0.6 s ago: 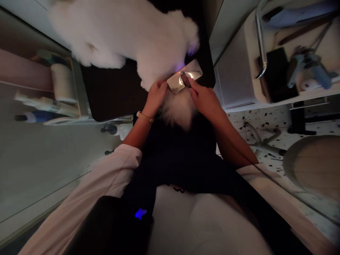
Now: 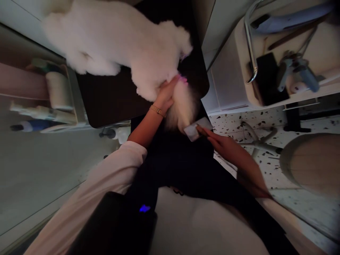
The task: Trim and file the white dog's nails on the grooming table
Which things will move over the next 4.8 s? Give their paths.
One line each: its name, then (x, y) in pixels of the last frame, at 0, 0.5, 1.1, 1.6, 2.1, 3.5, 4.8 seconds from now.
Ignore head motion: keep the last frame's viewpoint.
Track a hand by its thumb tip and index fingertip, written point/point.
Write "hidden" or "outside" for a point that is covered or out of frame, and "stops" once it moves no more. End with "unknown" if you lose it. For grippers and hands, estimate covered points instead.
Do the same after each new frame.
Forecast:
slicker brush with wooden handle: (199, 130) (177, 88) (183, 97) (199, 138) (230, 121) (197, 134) hidden
left hand: (178, 76)/(181, 78) (191, 121)/(191, 124) (179, 80)/(181, 86) (180, 73)/(189, 80) (187, 84)/(197, 86) (181, 85)/(198, 86) (166, 90)/(157, 108)
right hand: (209, 138)/(201, 128) (183, 99)/(179, 86) (188, 111)/(186, 97) (204, 146)/(200, 135) (234, 136)/(231, 121) (203, 146)/(200, 135) unknown

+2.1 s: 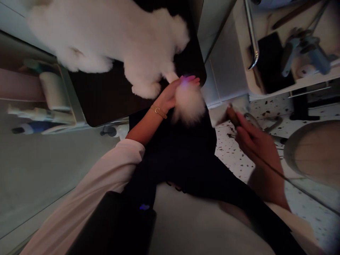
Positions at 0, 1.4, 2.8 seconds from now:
slicker brush with wooden handle: (229, 113) (196, 128) hidden
left hand: (183, 75)/(194, 77) (177, 77)/(196, 77) (160, 83)/(152, 103)
right hand: (233, 128)/(231, 113) (203, 140)/(199, 129) unknown

